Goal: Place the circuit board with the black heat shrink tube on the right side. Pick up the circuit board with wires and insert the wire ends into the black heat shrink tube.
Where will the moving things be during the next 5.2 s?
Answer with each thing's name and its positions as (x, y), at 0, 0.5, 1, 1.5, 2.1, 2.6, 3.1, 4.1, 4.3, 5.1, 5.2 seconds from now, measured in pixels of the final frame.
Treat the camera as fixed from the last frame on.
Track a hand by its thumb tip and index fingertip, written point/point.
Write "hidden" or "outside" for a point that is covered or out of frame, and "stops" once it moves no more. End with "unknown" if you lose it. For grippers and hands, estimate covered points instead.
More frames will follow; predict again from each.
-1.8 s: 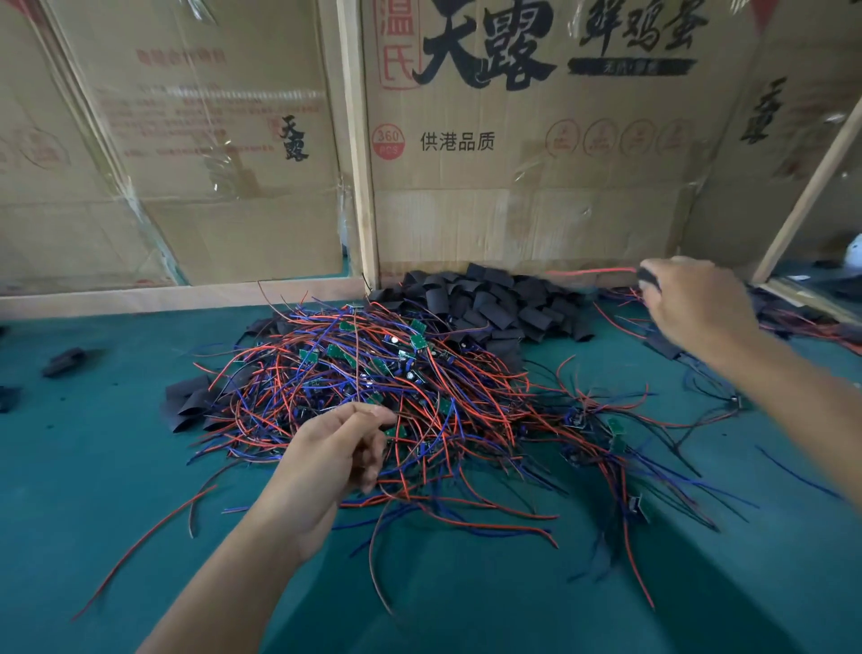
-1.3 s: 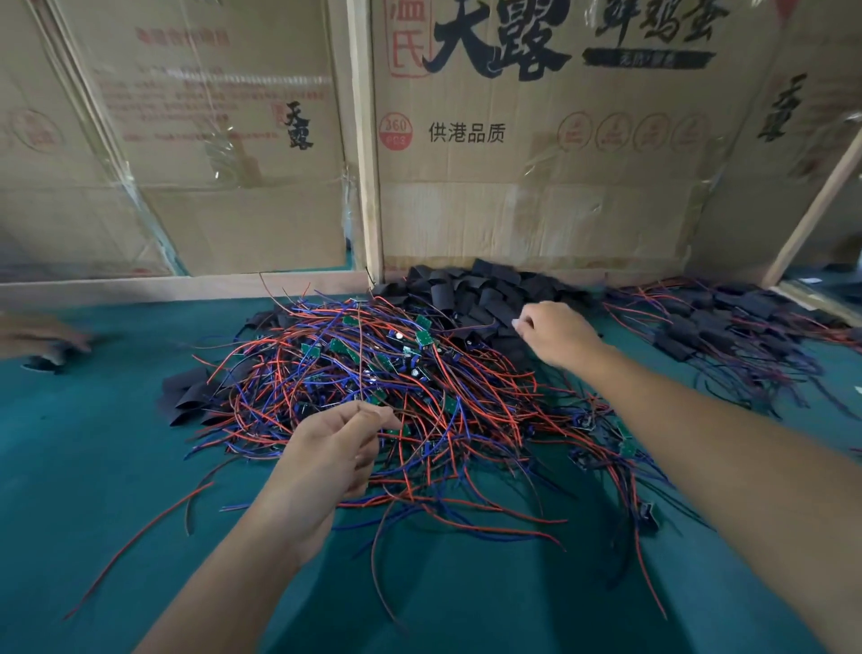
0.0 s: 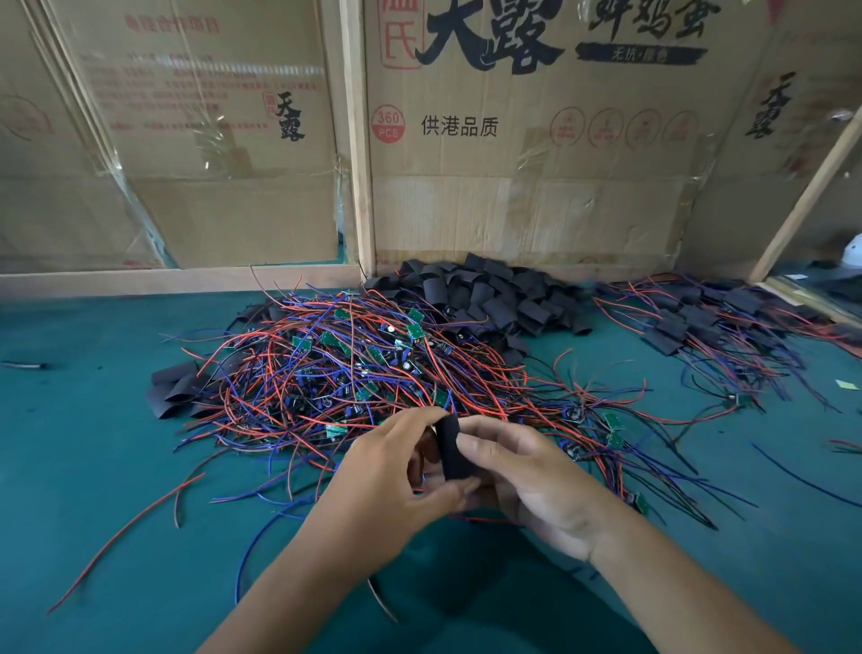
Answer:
black heat shrink tube: (453, 448) (473, 428) (484, 418) (486, 413) (555, 375) (545, 381) (513, 392) (482, 422) (484, 420) (537, 383) (538, 384)
green circuit board with wires: hidden hidden hidden hidden (443, 406) (398, 392) (406, 434) (403, 466) (403, 480) (374, 481) (375, 480)
left hand: (478, 489)/(464, 423) (377, 442)/(379, 442) (403, 435)/(396, 407) (431, 441)/(435, 418) (432, 423)/(436, 409) (385, 373)/(403, 374) (405, 403)/(404, 394) (434, 440)/(437, 461) (442, 423)/(454, 472) (415, 402)/(418, 442) (414, 409)/(422, 443)
right hand: (447, 448)/(436, 447) (472, 423)/(453, 422) (484, 414)/(465, 412) (482, 405)/(469, 409) (555, 361)/(541, 368) (542, 367)/(528, 374) (509, 387)/(499, 391) (487, 435)/(458, 396) (489, 432)/(461, 400) (526, 401)/(522, 354) (526, 403)/(520, 354)

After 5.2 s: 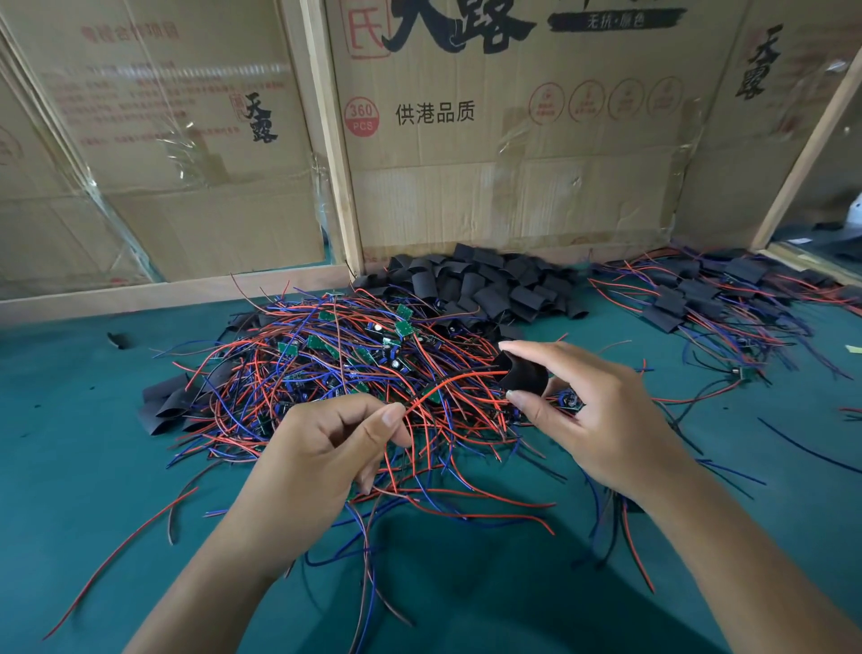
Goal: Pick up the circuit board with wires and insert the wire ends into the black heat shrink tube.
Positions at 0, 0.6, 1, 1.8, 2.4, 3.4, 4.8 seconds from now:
black heat shrink tube: (524, 373) (442, 484) (479, 436) (462, 448) (456, 445) (446, 466) (476, 404)
green circuit board with wires: (356, 485) (399, 487) (387, 464) (427, 450) (427, 448) (430, 467) (469, 404)
left hand: (392, 409)/(405, 443) (409, 416)/(410, 454) (395, 417)/(406, 471) (419, 448)/(417, 462) (422, 447)/(418, 468) (427, 465)/(399, 488) (409, 423)/(394, 402)
right hand: (513, 393)/(503, 344) (436, 502)/(413, 462) (467, 454)/(449, 420) (461, 465)/(437, 411) (456, 465)/(434, 411) (446, 484)/(420, 423) (476, 416)/(476, 384)

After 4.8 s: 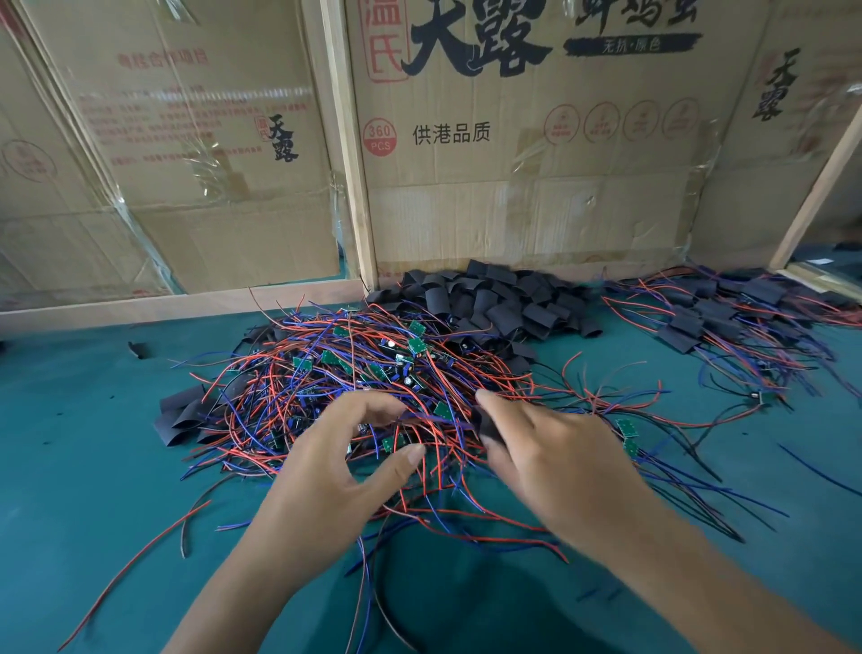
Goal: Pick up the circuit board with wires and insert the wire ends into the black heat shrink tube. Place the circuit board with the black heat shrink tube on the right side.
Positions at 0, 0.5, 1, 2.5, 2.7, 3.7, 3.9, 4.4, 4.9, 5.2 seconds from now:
black heat shrink tube: hidden hidden (523, 345) (501, 458) (499, 460) (498, 448) (469, 478) (465, 478) (471, 455) (462, 466)
green circuit board with wires: hidden hidden hidden (331, 459) (339, 505) (342, 391) (323, 377) (330, 382) (294, 373) (291, 375)
left hand: (423, 444)/(408, 421) (400, 439)/(391, 427) (364, 435)/(356, 419) (349, 464)/(342, 479) (328, 523)/(354, 506) (324, 387)/(342, 382) (303, 375)/(314, 370) (352, 383)/(319, 355) (303, 375)/(314, 363) (303, 372)/(319, 362)
right hand: (489, 437)/(489, 404) (684, 238)/(723, 191) (518, 359)/(512, 347) (494, 448)/(470, 445) (490, 451)/(467, 447) (501, 439)/(472, 440) (464, 467)/(442, 468) (461, 471)/(440, 462) (459, 478)/(458, 444) (447, 495)/(450, 454)

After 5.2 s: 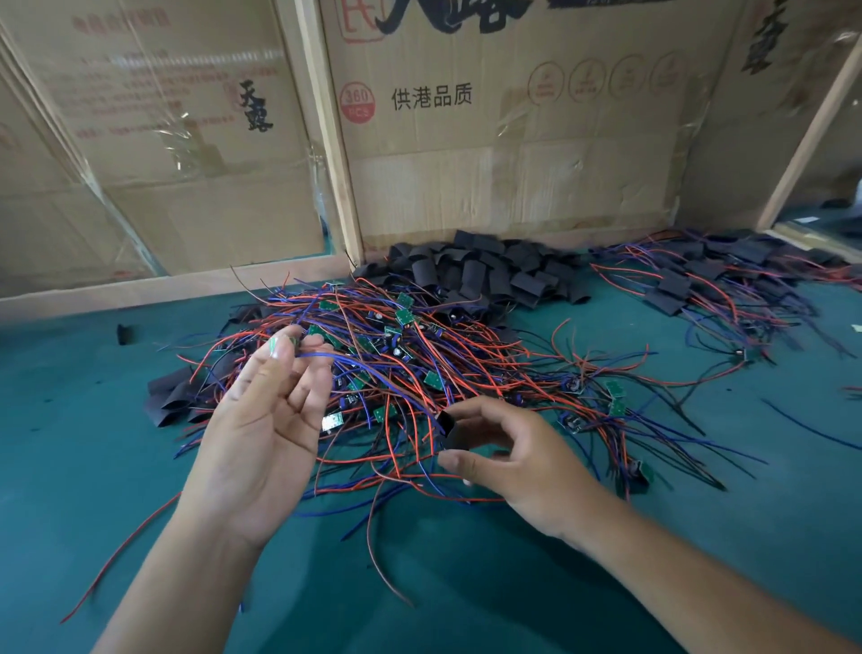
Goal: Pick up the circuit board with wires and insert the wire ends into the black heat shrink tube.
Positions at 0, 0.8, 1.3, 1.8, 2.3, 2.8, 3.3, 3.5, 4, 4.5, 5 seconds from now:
black heat shrink tube: (451, 430) (452, 425) (462, 413) (473, 420) (461, 433) (478, 425) (472, 427) (466, 433) (457, 442) (453, 447) (444, 447)
green circuit board with wires: (275, 347) (324, 357) (430, 394) (440, 417) (435, 432) (448, 426) (442, 429) (436, 432) (429, 443) stops
left hand: (286, 343)/(302, 332) (333, 364)/(341, 348) (428, 410)/(431, 381) (424, 410)/(422, 426) (428, 409)/(422, 458) (396, 394)/(400, 380) (426, 423)/(416, 449) (420, 415)/(412, 455) (416, 428)/(412, 477) (415, 433)/(410, 484) (418, 433)/(408, 487)
right hand: (437, 458)/(440, 420) (440, 449)/(439, 404) (451, 438)/(448, 394) (456, 440)/(451, 395) (453, 456)/(443, 412) (454, 440)/(447, 408) (456, 447)/(446, 401) (451, 455)/(441, 405) (446, 464)/(435, 417) (440, 467)/(429, 418) (449, 465)/(430, 415)

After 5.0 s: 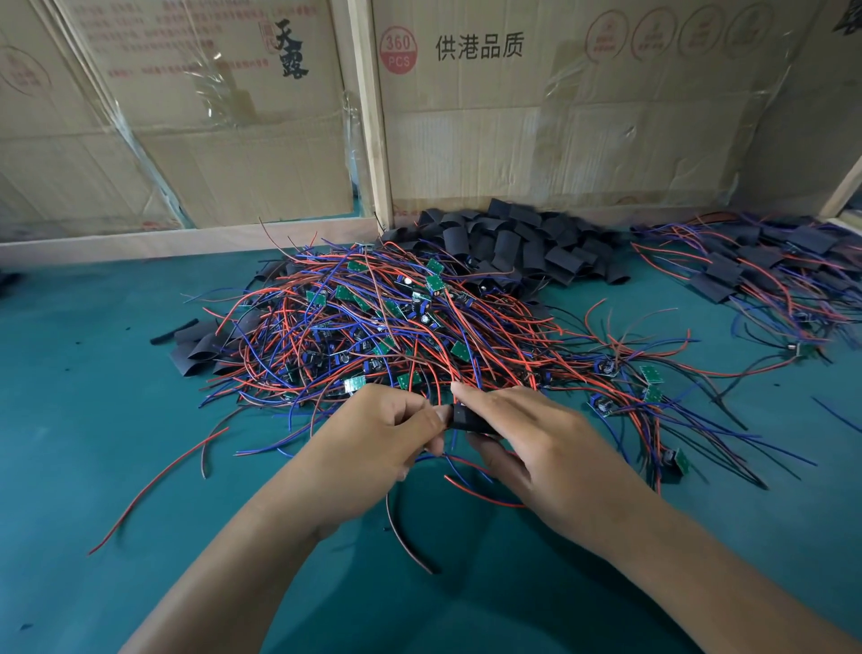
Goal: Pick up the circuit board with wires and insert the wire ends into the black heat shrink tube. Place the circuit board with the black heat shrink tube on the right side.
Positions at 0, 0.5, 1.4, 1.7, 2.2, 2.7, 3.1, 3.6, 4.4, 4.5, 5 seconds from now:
black heat shrink tube: (471, 418) (470, 427) (466, 441) (542, 357) hidden hidden hidden hidden hidden hidden hidden
green circuit board with wires: (451, 418) (454, 427) (456, 441) (532, 358) hidden hidden hidden hidden hidden hidden hidden
black heat shrink tube: hidden hidden hidden hidden hidden (568, 259) (566, 261) (453, 417) (494, 394) (492, 395) (507, 381)
green circuit board with wires: hidden hidden hidden hidden hidden hidden hidden hidden (354, 382) (354, 383) (357, 403)
left hand: (445, 402)/(432, 455) (451, 421)/(443, 467) (459, 434)/(445, 474) (400, 360)/(402, 404) (392, 376)/(373, 414) (396, 377)/(378, 413) (393, 382)/(371, 417) (488, 441)/(462, 402) (362, 385)/(355, 376) (363, 386)/(356, 374) (368, 411)/(344, 404)
right hand: (475, 437)/(458, 385) (471, 444)/(460, 410) (478, 448)/(458, 430) (532, 371)/(535, 344) (732, 242)/(740, 174) (573, 265)/(579, 250) (581, 257)/(581, 272) (448, 399)/(456, 433) (480, 377)/(476, 369) (489, 374)/(475, 368) (506, 362)/(490, 360)

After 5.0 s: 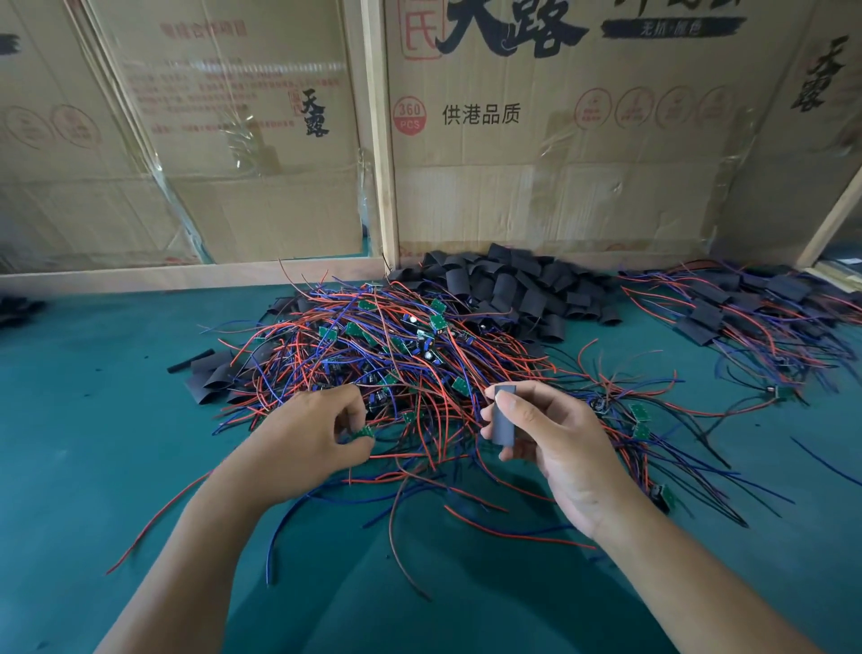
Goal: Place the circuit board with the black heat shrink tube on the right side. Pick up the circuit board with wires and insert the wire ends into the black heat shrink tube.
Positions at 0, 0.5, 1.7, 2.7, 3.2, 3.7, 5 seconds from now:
black heat shrink tube: (504, 415) (500, 418) (478, 428) (441, 468) (449, 471) (474, 441) (490, 428)
green circuit board with wires: (364, 433) (290, 397) (296, 362) (305, 351) (328, 350) (425, 385) (463, 425)
left hand: (374, 441)/(352, 434) (309, 414)/(307, 402) (283, 349)/(314, 356) (291, 339)/(325, 344) (312, 336)/(352, 344) (417, 376)/(442, 381) (455, 431)/(456, 425)
right hand: (502, 398)/(488, 395) (500, 398)/(484, 396) (469, 436)/(461, 413) (424, 489)/(425, 450) (424, 495)/(429, 446) (443, 456)/(457, 418) (466, 447)/(471, 405)

